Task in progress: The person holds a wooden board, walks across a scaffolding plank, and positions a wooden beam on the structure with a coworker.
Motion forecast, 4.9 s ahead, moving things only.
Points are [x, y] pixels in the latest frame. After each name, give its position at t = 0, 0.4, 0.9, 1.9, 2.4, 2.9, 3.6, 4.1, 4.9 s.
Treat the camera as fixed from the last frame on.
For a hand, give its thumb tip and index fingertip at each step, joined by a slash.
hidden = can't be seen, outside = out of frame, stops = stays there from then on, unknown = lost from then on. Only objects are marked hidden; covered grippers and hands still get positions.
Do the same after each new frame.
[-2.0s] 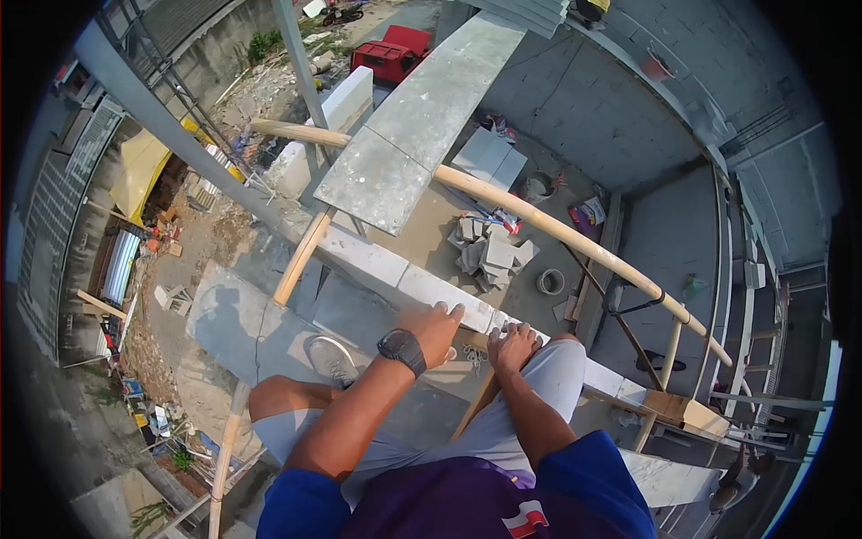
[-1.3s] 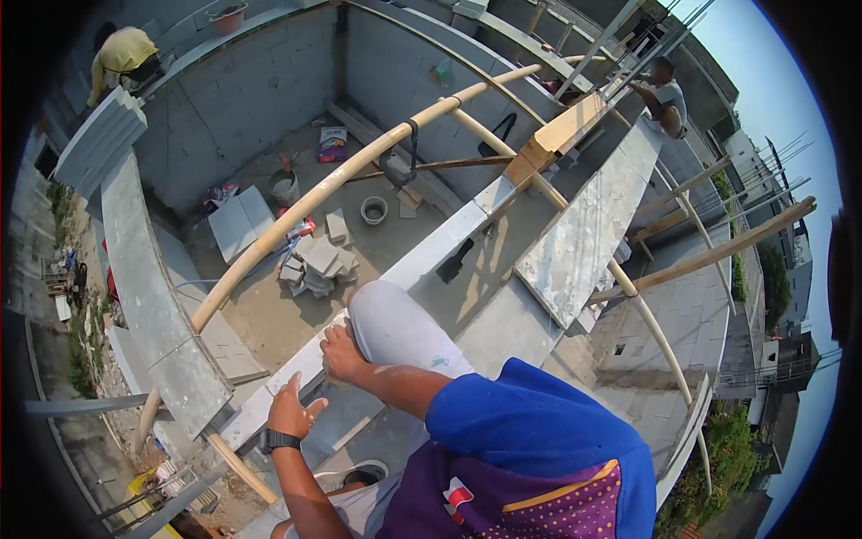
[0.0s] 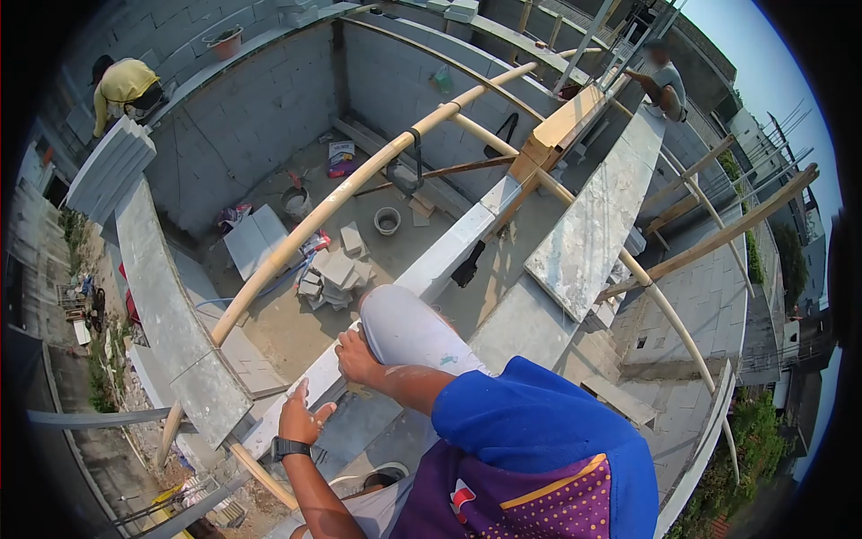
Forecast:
short wooden board: [358, 389] [357, 388] [352, 387] hidden hidden [397, 401] [407, 383] stops
left hand: [332, 409]/[301, 379] [330, 409]/[300, 379] [327, 408]/[298, 385] [329, 407]/[301, 384] [321, 402]/[289, 375] [316, 398]/[286, 372] [343, 380]/[318, 353] [357, 388]/[332, 367] [354, 395]/[326, 376]
right hand: [343, 360]/[344, 355] [342, 363]/[344, 354] [342, 363]/[342, 355] [344, 362]/[344, 355] [349, 369]/[347, 355] [371, 374]/[360, 338] [409, 390]/[398, 346] [404, 387]/[411, 345] [395, 395]/[398, 350]

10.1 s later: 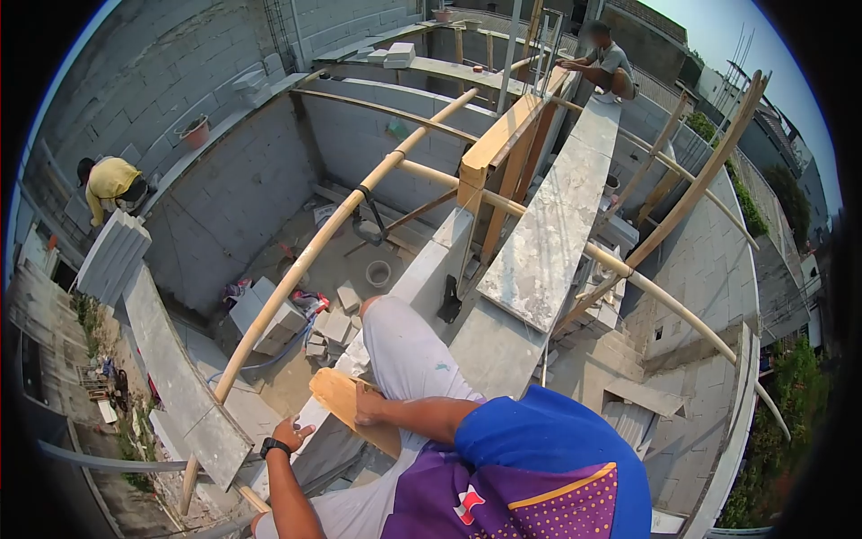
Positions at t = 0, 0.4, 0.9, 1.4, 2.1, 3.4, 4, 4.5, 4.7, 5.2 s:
right hand: [356, 417]/[362, 379] [355, 417]/[362, 381] [356, 419]/[362, 381] [357, 419]/[362, 381] [356, 421]/[362, 382] [327, 300]/[355, 282] [512, 135]/[535, 141] [409, 157]/[427, 166] [379, 194]/[403, 177] [364, 341]/[366, 308]

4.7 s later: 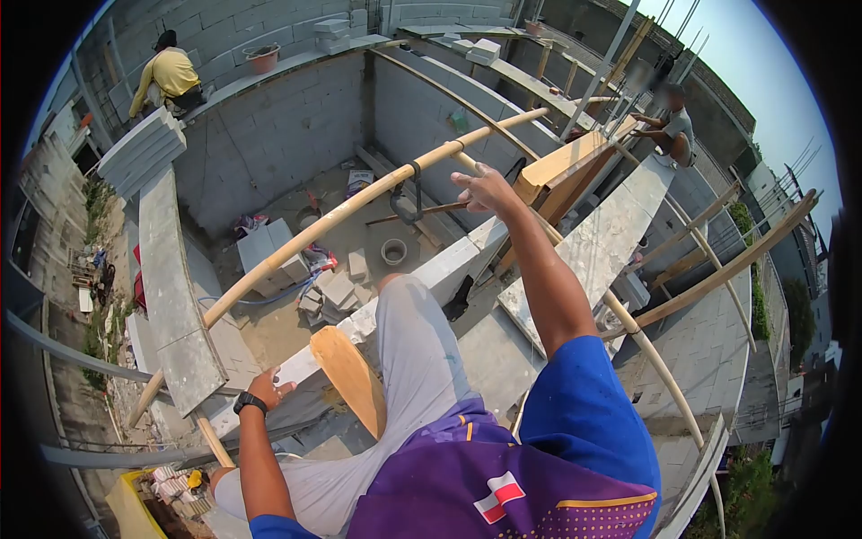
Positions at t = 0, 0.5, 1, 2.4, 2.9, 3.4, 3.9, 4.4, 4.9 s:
left hand: [296, 388]/[276, 368] [302, 387]/[285, 366] [305, 388]/[291, 368] [308, 386]/[292, 366] [313, 376]/[299, 354] [312, 377]/[297, 359] [313, 380]/[297, 364] [312, 382]/[298, 364] [318, 387]/[301, 365]
right hand: [455, 176]/[478, 168] [389, 312]/[401, 280] [390, 312]/[402, 280] [394, 313]/[407, 283] [395, 320]/[409, 290] [391, 320]/[404, 291] [393, 318]/[406, 287] [392, 315]/[405, 285] [388, 311]/[401, 283]

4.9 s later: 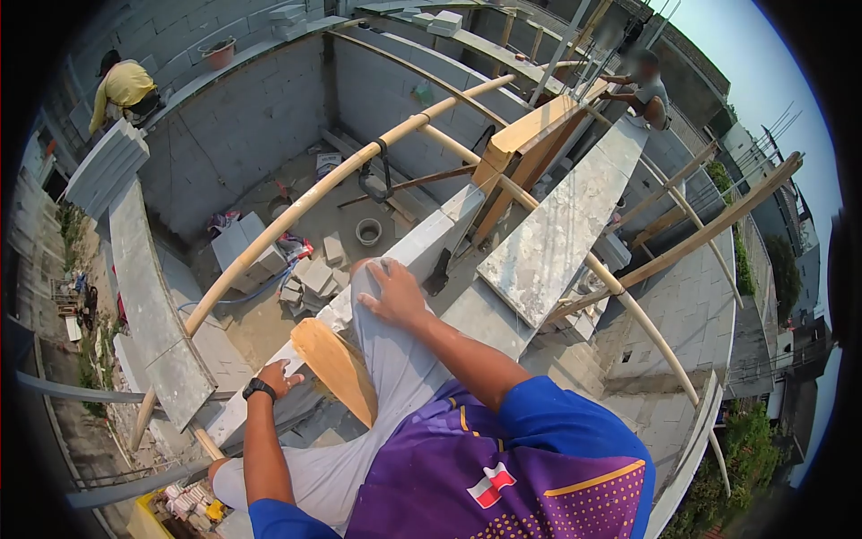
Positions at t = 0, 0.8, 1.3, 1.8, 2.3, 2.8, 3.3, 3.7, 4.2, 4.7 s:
short wooden board: [337, 369] [322, 357] [318, 351] [315, 352] [313, 349] [311, 347] [312, 350] [310, 348] [310, 348] [315, 354]
left hand: [304, 382]/[285, 361] [319, 343]/[288, 327] [314, 344]/[290, 328] [312, 341]/[291, 331] [318, 339]/[291, 333] [314, 335]/[290, 330] [318, 340]/[290, 332] [311, 341]/[289, 330] [309, 344]/[288, 330] [315, 339]/[289, 330]
right hand: [364, 296]/[374, 264] [320, 307]/[321, 278] [314, 302]/[316, 274] [309, 305]/[312, 276] [305, 303]/[310, 276] [306, 306]/[311, 279] [305, 304]/[311, 277] [305, 304]/[310, 277] [305, 306]/[312, 278] [310, 307]/[317, 280]

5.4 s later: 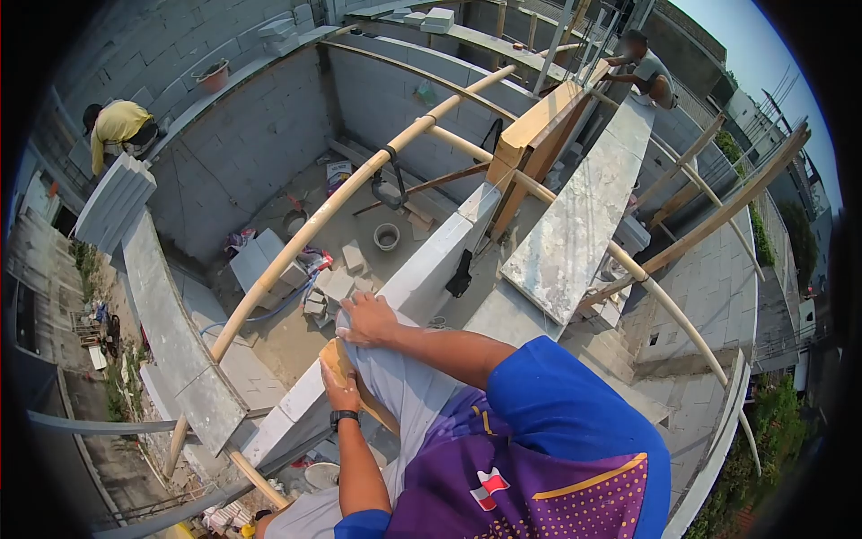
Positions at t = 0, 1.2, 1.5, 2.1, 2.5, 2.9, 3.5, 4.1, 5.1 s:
left hand: [351, 373]/[319, 358] [309, 425]/[285, 406] [306, 422]/[281, 402] [293, 420]/[268, 401] [294, 420]/[269, 402] [295, 420]/[270, 402] stops

